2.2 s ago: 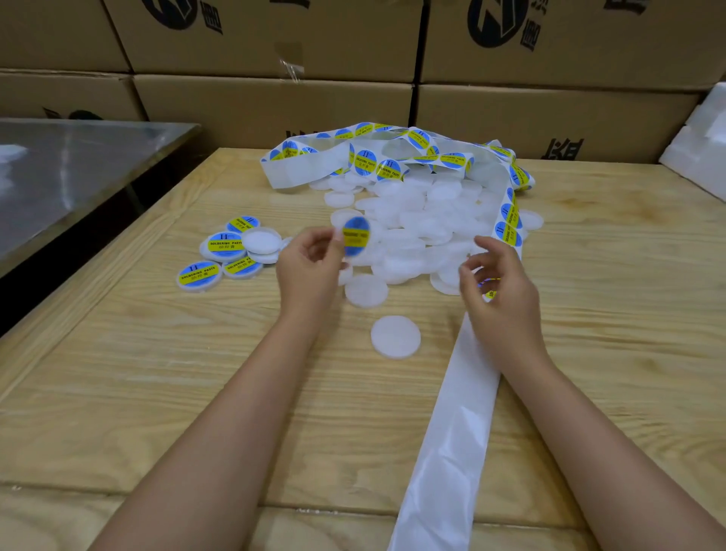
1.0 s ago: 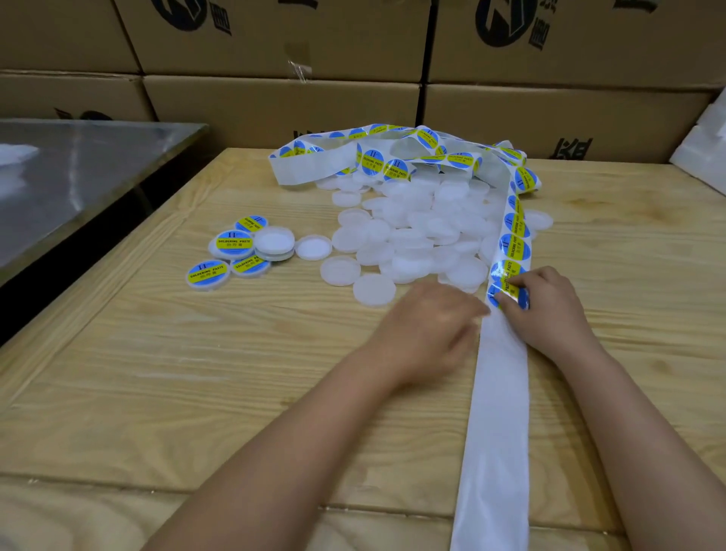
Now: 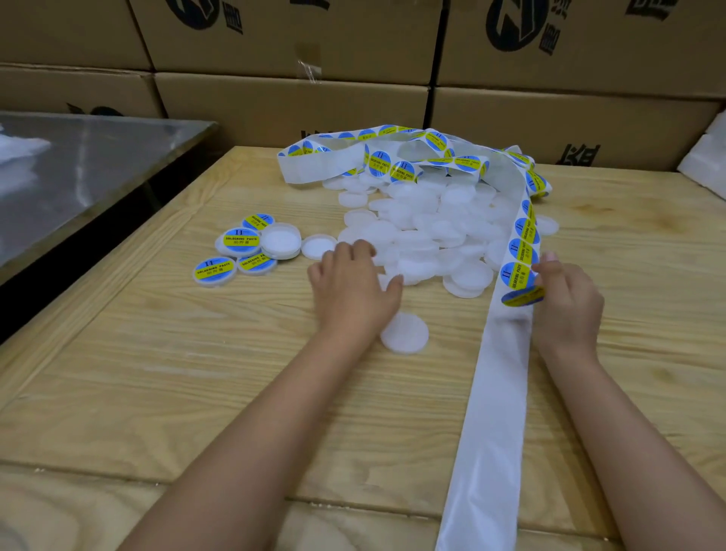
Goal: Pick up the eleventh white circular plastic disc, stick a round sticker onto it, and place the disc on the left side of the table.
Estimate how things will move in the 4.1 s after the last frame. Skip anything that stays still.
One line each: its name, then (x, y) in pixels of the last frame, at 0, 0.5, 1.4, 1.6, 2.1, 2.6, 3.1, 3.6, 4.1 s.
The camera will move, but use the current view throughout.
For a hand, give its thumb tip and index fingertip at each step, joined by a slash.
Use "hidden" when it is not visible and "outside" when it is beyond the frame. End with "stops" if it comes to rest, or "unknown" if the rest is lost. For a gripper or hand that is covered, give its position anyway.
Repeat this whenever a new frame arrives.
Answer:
white plastic disc: (385, 283) (388, 294) (422, 288) (425, 288) (421, 283) (434, 286) (434, 287) (435, 287) (438, 281)
round blue and yellow sticker: (523, 296) (500, 274) (457, 232) (460, 229) (447, 269) (435, 284) (433, 286) (433, 287) (436, 281)
left hand: (395, 274)/(370, 252) (390, 296)/(388, 266) (421, 299)/(410, 227) (410, 279)/(418, 266) (403, 267)/(421, 278) (414, 269)/(432, 277) stops
right hand: (546, 259)/(523, 279) (454, 284)/(456, 252) (438, 287)/(457, 244) (441, 286)/(462, 241) (463, 268)/(454, 269) (448, 278)/(442, 278) (446, 277)/(441, 283) (442, 278)/(445, 289) (444, 275)/(455, 251)

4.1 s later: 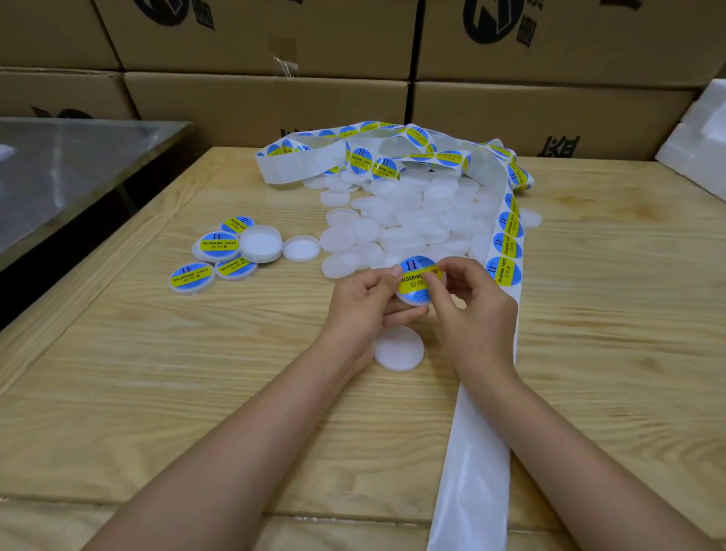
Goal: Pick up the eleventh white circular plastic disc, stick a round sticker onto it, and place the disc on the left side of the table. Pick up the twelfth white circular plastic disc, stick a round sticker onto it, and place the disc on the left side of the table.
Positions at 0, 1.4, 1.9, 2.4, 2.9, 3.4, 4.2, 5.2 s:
white plastic disc: (419, 281) (415, 289) (298, 239) (291, 257) (284, 263) stops
white plastic disc: (398, 349) (398, 349) (398, 349) (398, 349) (398, 349) (407, 351) (394, 314) (414, 291)
round blue and yellow sticker: (504, 272) (504, 272) (503, 270) (507, 290) (503, 294) (507, 295) (502, 283) (434, 266)
long white sticker backing strip: (513, 301) (513, 301) (494, 307) (506, 320) (503, 324) (504, 325) (518, 309) (518, 309)
left hand: (400, 267)/(417, 277) (394, 269)/(410, 279) (294, 242)/(296, 246) (291, 268)/(290, 264) (378, 292)/(372, 287) (415, 379)/(399, 325) (404, 338)/(410, 287) (391, 288)/(405, 284)
right hand: (426, 273)/(436, 249) (434, 270)/(434, 280) (500, 270)/(502, 252) (515, 287)/(514, 292) (509, 293)/(518, 280) (511, 293)/(518, 282) (520, 250)/(508, 278) (449, 266)/(445, 267)

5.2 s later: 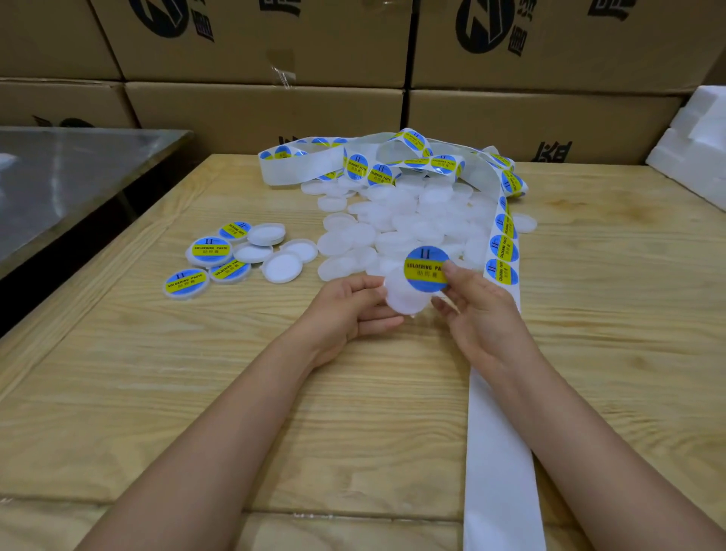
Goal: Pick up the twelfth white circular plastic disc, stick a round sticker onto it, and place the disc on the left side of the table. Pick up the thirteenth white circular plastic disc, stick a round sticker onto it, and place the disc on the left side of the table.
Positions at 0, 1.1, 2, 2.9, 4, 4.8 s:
white plastic disc: (406, 291) (411, 300) (427, 298) (406, 288) (252, 251) (251, 254)
round blue and yellow sticker: (428, 268) (411, 298) (427, 297) (406, 288) hidden hidden
round blue and yellow sticker: (501, 272) (501, 272) (501, 272) (501, 272) (504, 277) (493, 298)
long white sticker backing strip: (509, 295) (509, 295) (509, 295) (509, 295) (500, 325) (493, 328)
left hand: (387, 290)/(400, 286) (397, 295)/(404, 295) (407, 295)/(415, 293) (386, 283)/(402, 277) (247, 272)/(255, 254) (487, 378)/(503, 353)
right hand: (443, 267)/(438, 269) (420, 288)/(420, 299) (437, 264)/(448, 279) (418, 279)/(430, 276) (498, 285)/(495, 300) (501, 297)/(502, 288)

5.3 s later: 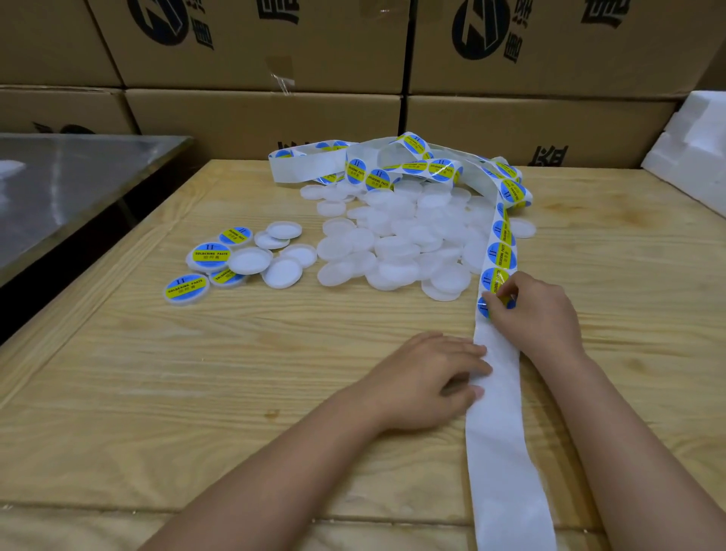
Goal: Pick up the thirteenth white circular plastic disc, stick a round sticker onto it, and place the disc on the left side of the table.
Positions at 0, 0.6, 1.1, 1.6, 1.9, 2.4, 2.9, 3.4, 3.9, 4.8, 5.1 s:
white plastic disc: (336, 273) (336, 273) (336, 270) (337, 263) (408, 275) (405, 289) (408, 293) (414, 299) stops
round blue and yellow sticker: (491, 306) (506, 318) (501, 281) (458, 252) (431, 234) (428, 232) (427, 274) (417, 298) stops
long white sticker backing strip: (493, 335) (512, 318) stops
left hand: (479, 380)/(492, 359) (403, 303)/(411, 287) (324, 273)/(332, 265) (338, 259)/(345, 256) (389, 277)/(402, 274) (383, 288)/(402, 284) (391, 296)/(407, 284) (398, 295)/(414, 288) (397, 297)/(406, 290) (397, 293)/(408, 285) (400, 296)/(413, 286)
right hand: (488, 289)/(502, 296) (507, 258)/(522, 309) (481, 268)/(469, 267) (445, 281)/(440, 254) (414, 286)/(431, 243) (418, 297)/(424, 243) (441, 274)/(436, 277) (428, 290)/(420, 290) (425, 289)/(417, 293) (418, 286)/(426, 283) (429, 278)/(427, 272)

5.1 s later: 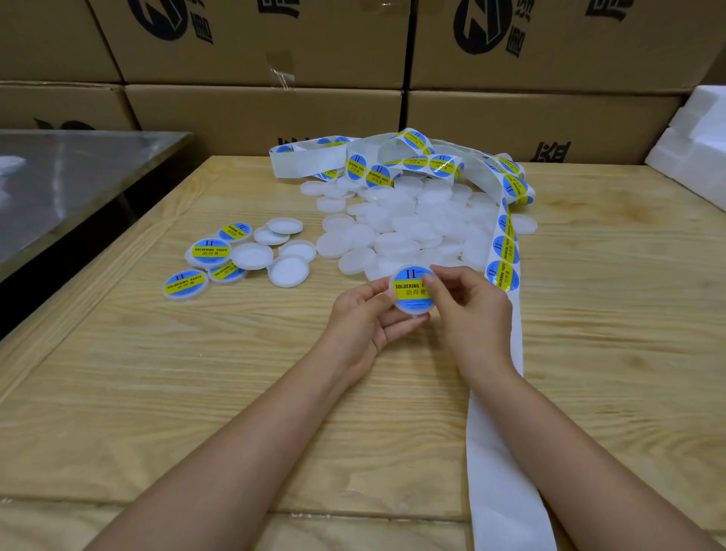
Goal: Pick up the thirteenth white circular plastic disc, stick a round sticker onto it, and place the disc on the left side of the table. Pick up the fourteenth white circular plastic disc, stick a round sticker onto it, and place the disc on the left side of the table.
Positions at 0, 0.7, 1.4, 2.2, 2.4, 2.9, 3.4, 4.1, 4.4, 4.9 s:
white plastic disc: (414, 290) (416, 287) (389, 284) (267, 259) stops
white plastic disc: (356, 261) (356, 261) (356, 261) (356, 261) (356, 261) (356, 261) (356, 261) (351, 254) (355, 261) (382, 293)
round blue and yellow sticker: (414, 290) (417, 286) (390, 285) hidden hidden hidden hidden hidden hidden hidden
round blue and yellow sticker: (501, 275) (501, 275) (501, 275) (497, 299) (494, 298) (498, 298) (497, 311) (514, 303) (507, 261) (415, 225)
long white sticker backing strip: (515, 312) (515, 312) (515, 312) (492, 327) (489, 327) (490, 330) (486, 333) (497, 319) stops
left hand: (399, 292)/(411, 282) (400, 288)/(402, 276) (374, 276)/(380, 269) (270, 266)/(267, 250) (297, 262)/(305, 250) (476, 383)/(487, 360) (468, 378)/(479, 365) (350, 282)/(348, 262) (339, 262)/(333, 259) (403, 297)/(402, 278)
right hand: (428, 274)/(426, 268) (400, 283)/(423, 270) (440, 270)/(445, 262) (505, 291)/(505, 276) (497, 294)/(503, 279) (492, 294)/(505, 283) (494, 261)/(518, 307) (552, 241)/(513, 290) (555, 245)/(528, 255) (369, 321)/(405, 239)

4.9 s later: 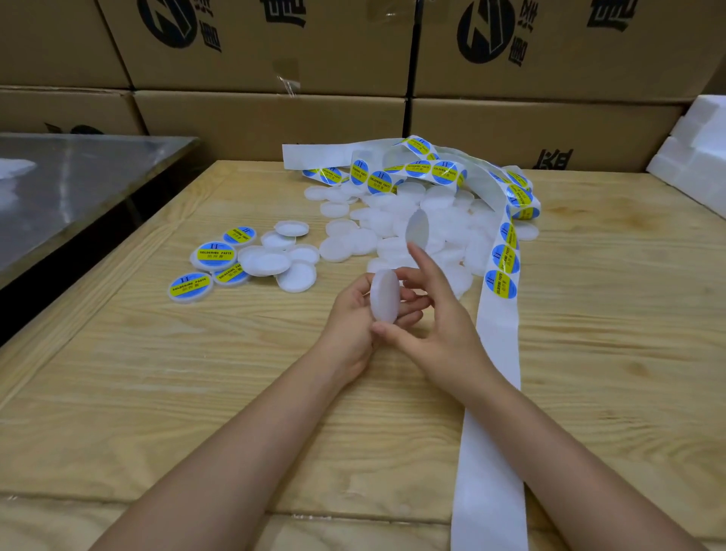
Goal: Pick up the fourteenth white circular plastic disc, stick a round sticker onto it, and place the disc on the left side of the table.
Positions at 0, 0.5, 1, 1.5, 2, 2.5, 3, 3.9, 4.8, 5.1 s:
white plastic disc: (385, 296) (409, 297) (407, 295) (414, 297) (415, 297) (411, 296) (412, 295) (418, 290) (418, 299) hidden
round blue and yellow sticker: (417, 231) (422, 234) (419, 286) (417, 293) (416, 295) (411, 295) (412, 294) (418, 289) (418, 299) hidden
left hand: (405, 301)/(404, 282) (387, 288)/(410, 289) (386, 286)/(412, 283) (397, 287)/(422, 281) (399, 285)/(424, 283) (393, 283)/(418, 285) (395, 285)/(421, 283) (399, 281)/(421, 278) (406, 305)/(423, 283) (291, 260)/(301, 233)
right hand: (371, 324)/(408, 244) (397, 317)/(414, 251) (433, 277)/(425, 275) (430, 281)/(418, 279) (430, 284)/(423, 282) (426, 286)/(428, 290) (425, 286)/(455, 251) (399, 291)/(424, 268) (436, 279)/(438, 279) (497, 262)/(494, 253)

